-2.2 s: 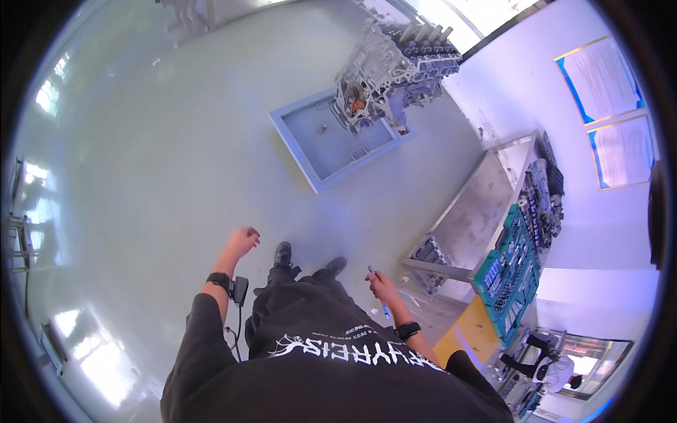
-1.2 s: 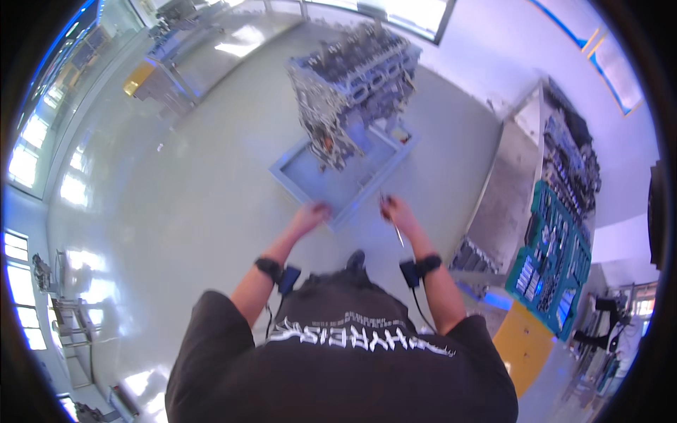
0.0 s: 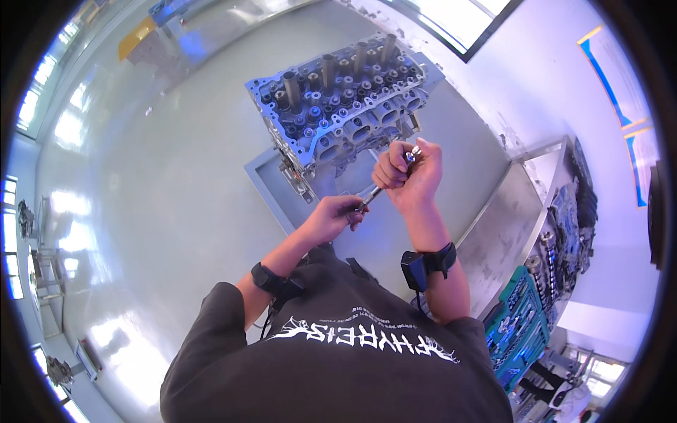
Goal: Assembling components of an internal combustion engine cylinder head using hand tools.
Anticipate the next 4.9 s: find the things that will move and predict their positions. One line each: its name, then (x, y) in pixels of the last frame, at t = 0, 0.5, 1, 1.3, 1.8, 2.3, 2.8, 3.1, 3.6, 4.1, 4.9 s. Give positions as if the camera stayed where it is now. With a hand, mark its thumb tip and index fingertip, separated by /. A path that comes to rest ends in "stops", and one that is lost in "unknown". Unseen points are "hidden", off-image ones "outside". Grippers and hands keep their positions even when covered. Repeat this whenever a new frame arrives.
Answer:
chrome socket extension bar with bit: (383, 185) (324, 134) (272, 101) (272, 91) (276, 97) (283, 96) stops
left hand: (360, 212)/(366, 206) (276, 160)/(278, 152) (239, 78)/(236, 73) (252, 72)/(251, 62) (262, 79)/(263, 70) (282, 78)/(267, 67) (274, 80)/(262, 63) (281, 86)/(267, 62) (283, 99)/(275, 83) (290, 98)/(280, 87) (293, 98)/(283, 85)
right hand: (423, 131)/(409, 163) (374, 90)/(348, 109) (329, 109)/(311, 101) (350, 91)/(338, 87) (355, 92)/(347, 93) (359, 78)/(352, 80) (294, 43)/(276, 42) (290, 68)/(279, 69) (276, 74)/(285, 63) (283, 80)/(293, 67) (279, 72)/(282, 69)

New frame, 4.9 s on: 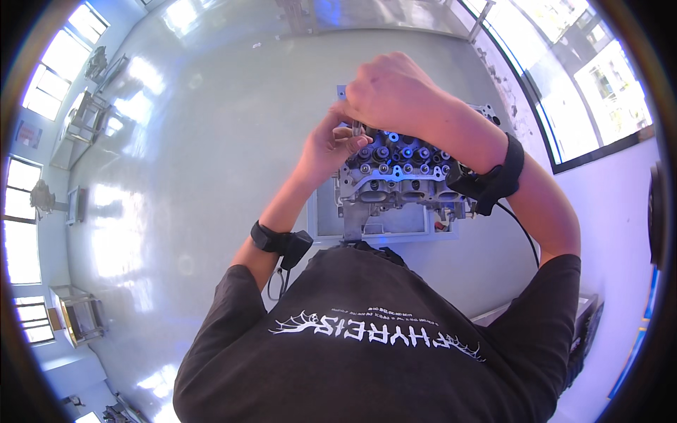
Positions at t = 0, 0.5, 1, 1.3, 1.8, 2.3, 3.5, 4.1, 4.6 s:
chrome socket extension bar with bit: (357, 129) (357, 137) (356, 141) (364, 136) (362, 134) (385, 148) (365, 177) (378, 166) (389, 166)
left hand: (364, 135)/(362, 116) (353, 135)/(361, 129) (363, 154)/(366, 151) (366, 148)/(370, 149) (365, 142)/(371, 145) (369, 165)/(378, 167) (358, 169)/(377, 170) (365, 172)/(376, 173) (364, 173)/(380, 171)
right hand: (360, 107)/(365, 105) (367, 118)/(366, 114) (347, 118)/(381, 118) (362, 97)/(386, 101) (357, 90)/(386, 98) (372, 142)/(382, 126) (363, 169)/(374, 164) (371, 165)/(380, 160) (371, 165)/(377, 153)

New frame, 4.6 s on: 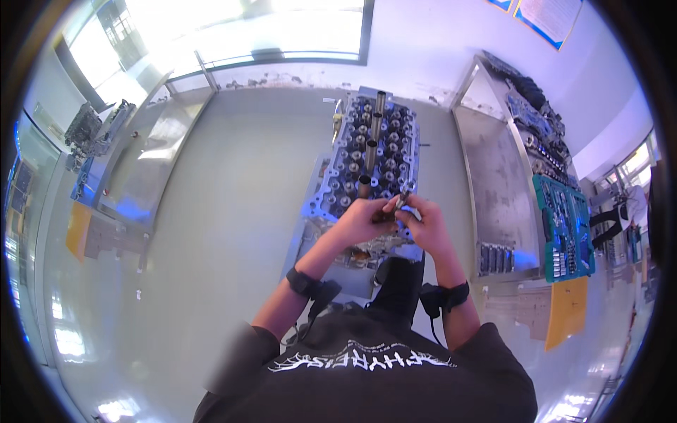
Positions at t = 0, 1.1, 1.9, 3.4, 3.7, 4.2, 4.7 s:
right hand: (400, 216)/(393, 207) (399, 211)/(398, 201) (401, 213)/(396, 201) (397, 209)/(397, 197) (398, 205)/(398, 193) (391, 211)/(407, 204) (401, 204)/(399, 190)

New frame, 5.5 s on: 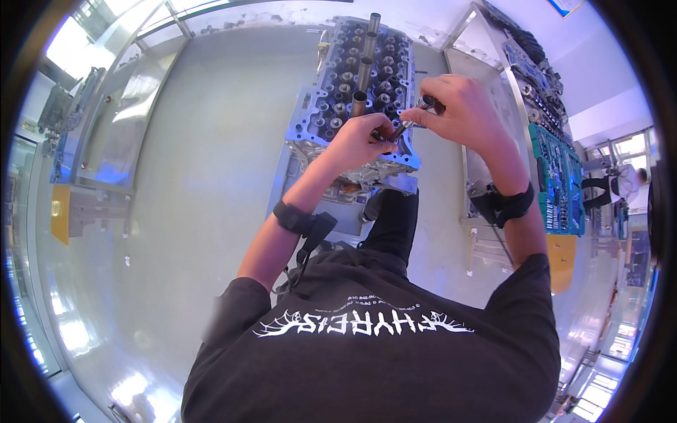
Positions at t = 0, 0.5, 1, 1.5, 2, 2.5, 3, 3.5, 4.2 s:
right hand: (413, 112)/(428, 90) (434, 108)/(428, 93) (409, 107)/(437, 93) (428, 101)/(420, 89) (413, 102)/(431, 87) (429, 100)/(423, 91) (410, 103)/(431, 92) (428, 99)/(418, 86) (422, 101)/(418, 80)

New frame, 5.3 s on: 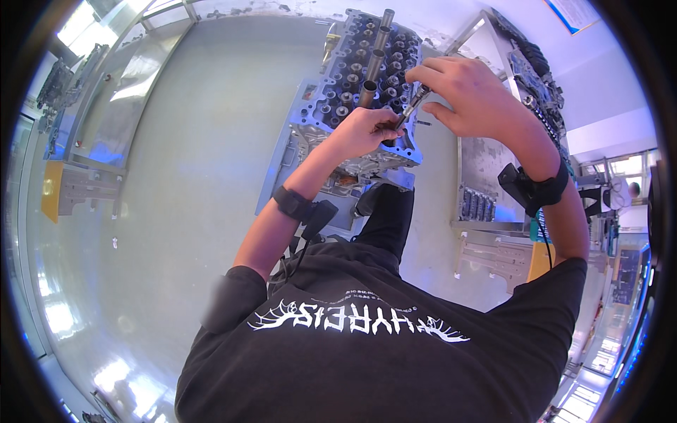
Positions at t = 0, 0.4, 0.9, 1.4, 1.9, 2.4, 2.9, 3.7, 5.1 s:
left hand: (393, 130)/(400, 123) (390, 128)/(398, 120) (394, 134)/(398, 122) (395, 132)/(402, 123) (395, 136)/(397, 121) (391, 107)/(402, 100) (360, 94)/(370, 56) (330, 86)/(363, 56) (387, 149)/(396, 136)
right hand: (430, 97)/(423, 75) (432, 91)/(434, 83) (422, 97)/(444, 86) (440, 99)/(431, 89) (407, 92)/(436, 90) (424, 104)/(428, 78) (433, 105)/(431, 84) (442, 108)/(439, 95) (416, 99)/(446, 96)

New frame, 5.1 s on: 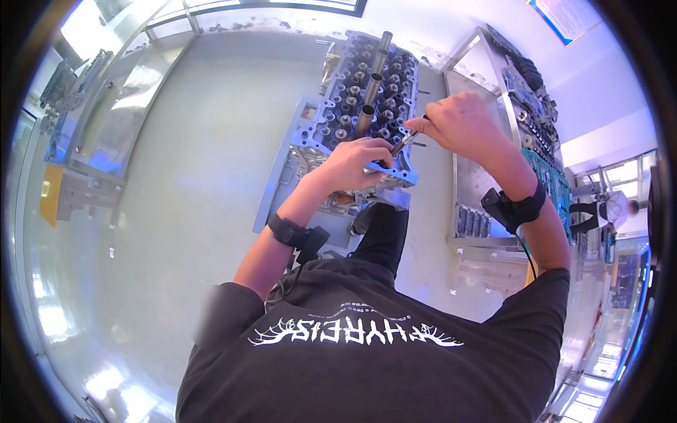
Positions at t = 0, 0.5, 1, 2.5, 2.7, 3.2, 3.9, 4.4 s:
left hand: (383, 170)/(392, 157) (382, 170)/(394, 162) (382, 169)/(388, 163) (379, 155)/(386, 147) stops
right hand: (411, 122)/(441, 118) (433, 127)/(433, 117) (431, 131)/(440, 125) (425, 134)/(433, 124) (418, 129)/(435, 125) (431, 137)/(428, 121) (413, 133)/(437, 126) (426, 139)/(425, 127)

